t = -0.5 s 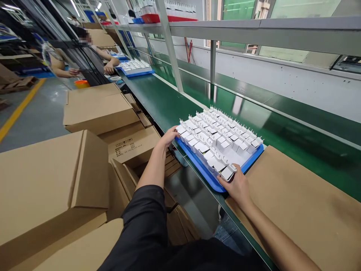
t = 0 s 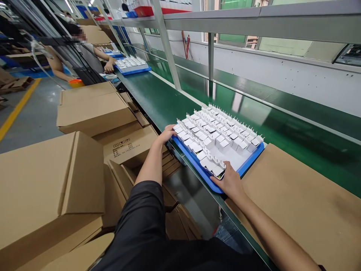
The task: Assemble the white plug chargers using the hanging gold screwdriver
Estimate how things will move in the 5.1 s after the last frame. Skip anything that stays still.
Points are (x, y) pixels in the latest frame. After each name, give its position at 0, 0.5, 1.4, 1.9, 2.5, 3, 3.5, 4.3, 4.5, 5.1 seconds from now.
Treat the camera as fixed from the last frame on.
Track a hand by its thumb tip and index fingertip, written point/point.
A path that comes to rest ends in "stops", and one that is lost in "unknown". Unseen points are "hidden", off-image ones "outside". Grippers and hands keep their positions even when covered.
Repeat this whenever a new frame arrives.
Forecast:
row of white plug chargers: (199, 150) (198, 149) (197, 148) (197, 151) (198, 151) (197, 151) (196, 151) (192, 145) stops
pair of white plug chargers: hidden hidden hidden hidden (217, 166) (215, 167) (215, 168) (234, 153) (234, 152) (239, 153)
left hand: (176, 133)/(179, 128) (178, 132)/(174, 122) (197, 160)/(193, 152) (202, 170)/(196, 159) (210, 174)/(204, 160) (211, 176)/(206, 163) (219, 181)/(207, 166) (234, 167)/(226, 155) (234, 163)/(226, 152) (233, 162)/(228, 158)

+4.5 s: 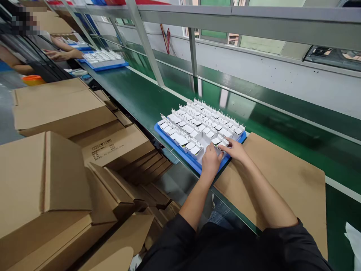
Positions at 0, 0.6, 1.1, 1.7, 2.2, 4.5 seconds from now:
left hand: (221, 152)/(213, 142) (220, 151)/(216, 149) (204, 155)/(201, 159) (199, 153)/(192, 154) (203, 146)/(198, 149) outside
right hand: (218, 146)/(223, 138) (222, 149)/(226, 141) (220, 149)/(220, 145) (204, 155)/(202, 142) (206, 154)/(207, 139) (290, 211)/(285, 200)

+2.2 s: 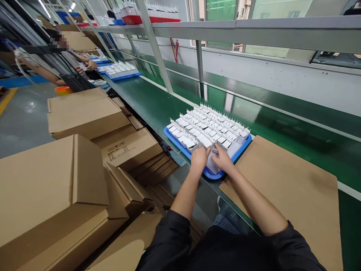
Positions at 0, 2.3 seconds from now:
left hand: (209, 149)/(203, 151) outside
right hand: (212, 156)/(212, 142) (299, 216)/(293, 204)

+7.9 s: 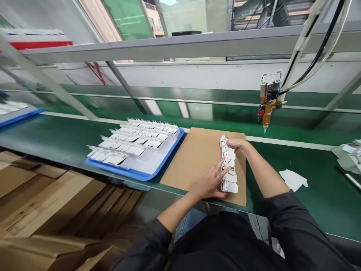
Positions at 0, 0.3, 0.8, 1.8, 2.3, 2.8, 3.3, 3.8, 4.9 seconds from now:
row of white plug chargers: (228, 165) (218, 160) (215, 156) (210, 144) (208, 144) (205, 144) (205, 145) (208, 143) (201, 143)
hanging gold screwdriver: (267, 111) (267, 111) (267, 111) (267, 111) (266, 110) (221, 119) (220, 117) (234, 115) (206, 116)
white plug charger: hidden hidden (198, 164) (199, 148) (200, 150) (205, 150) (205, 151) stops
left hand: (225, 193)/(230, 167) (210, 186)/(212, 156) (193, 167)/(189, 157) (199, 156)/(198, 148) (205, 154)/(201, 146) (208, 154)/(206, 148) (208, 157)/(207, 147) (204, 155)/(205, 146) (203, 157)/(204, 144)
right hand: (221, 146)/(222, 144) (227, 145)/(229, 145) (242, 156)/(244, 152) (241, 162)/(246, 154) (252, 121)/(266, 113) (216, 134)/(227, 124) (214, 134)/(225, 123) (226, 128)/(235, 120) (202, 133)/(215, 125)

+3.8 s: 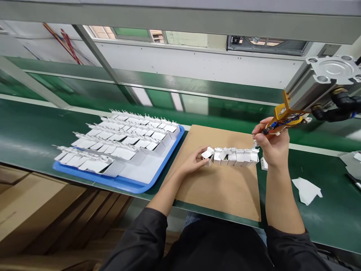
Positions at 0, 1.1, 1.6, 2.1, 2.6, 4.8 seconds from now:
row of white plug chargers: (232, 156) (223, 155) stops
hanging gold screwdriver: (279, 123) (252, 127) (244, 140) (251, 138) (253, 136) hidden
white plug charger: (208, 154) (207, 155) (215, 161) (218, 161) (220, 160) hidden
left hand: (210, 159)/(210, 147) (209, 161)/(209, 146) (214, 169)/(216, 152) (220, 169)/(220, 152) (220, 169)/(221, 150) unknown
right hand: (253, 135)/(261, 124) (227, 143)/(242, 131) (218, 163)/(233, 146) (218, 160)/(234, 144) (221, 158)/(232, 147) (214, 177)/(228, 153)

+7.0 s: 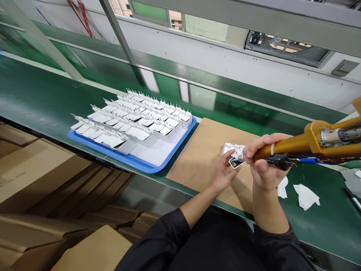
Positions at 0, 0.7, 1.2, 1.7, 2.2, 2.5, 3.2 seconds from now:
hanging gold screwdriver: (301, 144) (301, 143) (300, 142) (300, 139) (302, 113) (313, 119) (313, 119)
white plug charger: (237, 161) (237, 161) (237, 161) (227, 173) (235, 178) (237, 179) (238, 182)
left hand: (242, 168)/(234, 151) (242, 168)/(235, 152) (241, 167)/(234, 151) (228, 181)/(231, 164) (237, 187)/(237, 173) (238, 187)/(235, 177) (238, 189)/(238, 177)
right hand: (255, 163)/(264, 145) (255, 162)/(266, 144) (253, 165)/(265, 144) (270, 157)/(275, 137) (273, 123)/(288, 106) (277, 150)/(311, 135) (239, 179)/(237, 177)

